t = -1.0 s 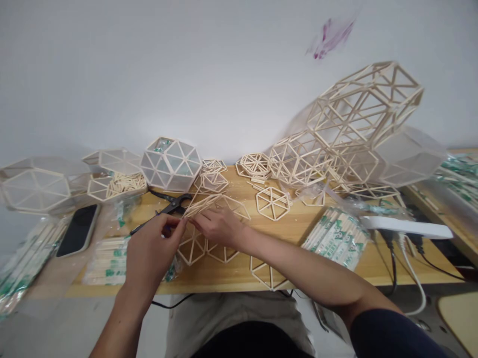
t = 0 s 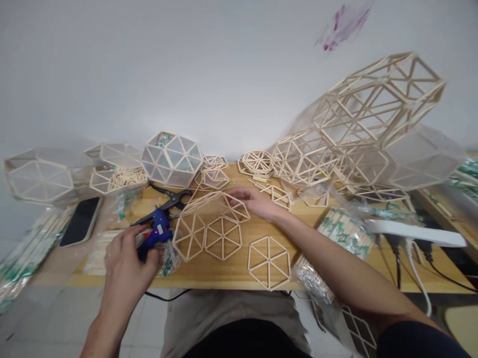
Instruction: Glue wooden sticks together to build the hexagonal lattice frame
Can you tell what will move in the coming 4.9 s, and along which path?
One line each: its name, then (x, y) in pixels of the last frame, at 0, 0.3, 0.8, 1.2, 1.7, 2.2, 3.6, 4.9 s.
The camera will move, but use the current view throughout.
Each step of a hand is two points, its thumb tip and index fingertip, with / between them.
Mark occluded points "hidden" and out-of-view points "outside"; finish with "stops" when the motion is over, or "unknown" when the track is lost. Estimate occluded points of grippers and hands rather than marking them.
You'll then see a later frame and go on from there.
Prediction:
blue hot glue gun: (157, 232) (157, 232) (145, 255) (145, 253) (146, 248) (147, 246) (134, 244) (152, 222)
joined hexagonal stick lattice: (213, 223) (213, 222) (213, 223) (213, 222) (214, 219) (213, 219) (207, 211) (224, 211)
left hand: (151, 243)/(148, 228) (157, 242)/(151, 232) (171, 245)/(164, 249) (182, 239)/(176, 235) (182, 233)/(166, 245) (179, 232)/(165, 244) (172, 229)/(157, 242) (166, 217)/(168, 230)
right hand: (229, 205)/(224, 199) (228, 208)/(225, 204) (230, 202)/(229, 205) (232, 198)/(230, 201) (235, 199)/(230, 199) (235, 213)/(231, 209) (240, 210)/(230, 201) (239, 197)/(236, 193)

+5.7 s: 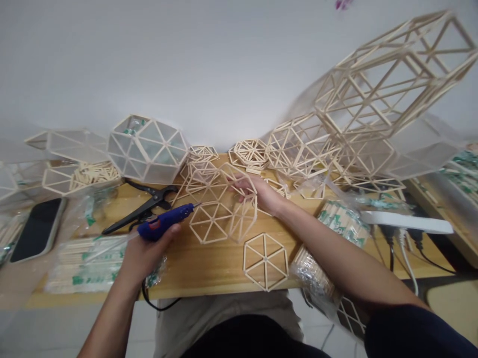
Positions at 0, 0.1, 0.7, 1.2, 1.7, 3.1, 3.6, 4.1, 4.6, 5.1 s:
blue hot glue gun: (164, 222) (168, 220) (185, 218) (187, 218) (179, 219) (188, 212) (140, 227) (152, 233) (148, 240) (148, 240)
left hand: (178, 224)/(172, 228) (182, 221)/(177, 227) (199, 218)/(190, 222) (201, 219)/(193, 225) (193, 220)/(187, 222) (205, 214)/(198, 216) (143, 239)/(144, 227) (167, 226)/(164, 222) (214, 205)/(213, 209) (213, 203)/(214, 209)
right hand: (235, 185)/(232, 184) (234, 187)/(230, 185) (230, 192)/(225, 184) (230, 195)/(224, 185) (232, 191)/(227, 183) (232, 191)/(228, 183) (236, 188)/(231, 181) (234, 189)/(230, 183) (232, 191)/(230, 185) (230, 193)/(232, 186)

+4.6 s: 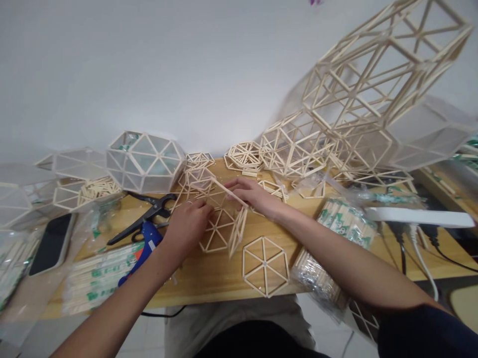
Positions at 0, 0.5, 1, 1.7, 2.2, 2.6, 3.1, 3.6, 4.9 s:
left hand: (211, 212)/(211, 215) (210, 209)/(212, 214) (216, 228)/(219, 220) (220, 245)/(229, 221) (219, 245)/(228, 220) (222, 242)/(229, 221) (221, 243)/(228, 221) (222, 241)/(228, 219) (215, 242)/(228, 218)
right hand: (225, 197)/(224, 191) (223, 199)/(226, 191) (222, 199)/(224, 190) (230, 198)/(218, 197) (187, 192)/(200, 197) (174, 205)/(194, 209) (173, 210)/(197, 207) (172, 206)/(197, 203) (176, 208)/(196, 212)

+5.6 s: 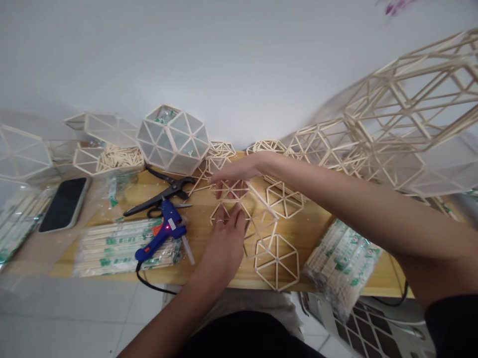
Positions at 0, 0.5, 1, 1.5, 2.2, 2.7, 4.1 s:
left hand: (230, 231)/(244, 212) (231, 231)/(245, 214) (231, 231)/(244, 213) (232, 232)/(244, 213) (230, 232)/(244, 212) (232, 240)/(239, 237) (157, 230)/(155, 231)

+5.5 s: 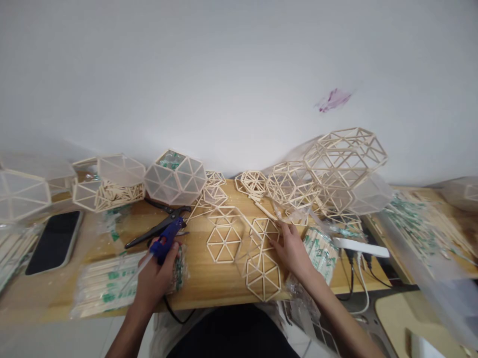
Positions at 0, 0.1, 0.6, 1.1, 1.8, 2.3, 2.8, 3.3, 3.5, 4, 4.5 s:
blue hot glue gun: (167, 240) (167, 240) (170, 240) (172, 240) (159, 243) (169, 258) (178, 261) (181, 260) (181, 259) (181, 256) (180, 254)
single hexagonal stick panel: (264, 235) (264, 235) (260, 237) (261, 235) (253, 250) (240, 259) (248, 252) (248, 253) (247, 253) (245, 258) (244, 262)
left hand: (175, 243)/(176, 247) (176, 242)/(175, 250) (177, 242)/(175, 247) (178, 242)/(174, 242) (169, 241)/(173, 255) (166, 254)/(178, 272) (175, 256)/(182, 280) (179, 255)/(181, 280) (179, 254)/(180, 280) (178, 251)/(178, 278) (178, 249)/(177, 275)
right hand: (274, 239)/(273, 221) (274, 239)/(275, 222) (276, 235)/(277, 232) (276, 234)/(279, 237) (276, 258)/(268, 250) (259, 258)/(252, 256) (266, 247)/(259, 246) (267, 247)/(259, 245) (266, 248)/(257, 245) (265, 250)/(255, 249) (263, 253)/(253, 251)

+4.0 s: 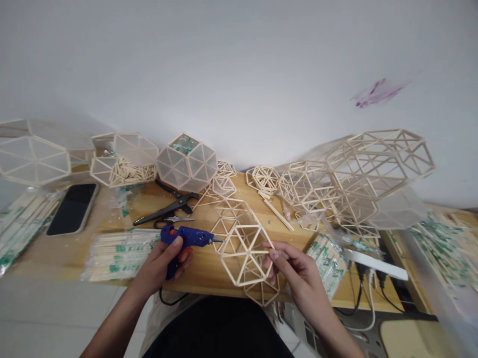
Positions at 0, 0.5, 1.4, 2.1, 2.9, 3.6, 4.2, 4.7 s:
blue hot glue gun: (184, 241) (183, 239) (157, 240) stops
single hexagonal stick panel: (247, 254) (245, 257) (221, 284) (197, 261) (196, 255) (199, 251) stops
left hand: (182, 236)/(179, 261) (182, 234)/(179, 258) (151, 253)/(154, 234) (178, 272)/(172, 252) (185, 239)/(184, 234) (190, 236)/(188, 232) (191, 233)/(190, 231) (195, 236)/(193, 233)
right hand: (271, 250)/(260, 246) (268, 252)/(258, 248) (242, 309)/(243, 304) (189, 304)/(199, 292) (216, 285)/(208, 271) (218, 291)/(210, 268) (219, 291)/(210, 267) (216, 291)/(210, 263)

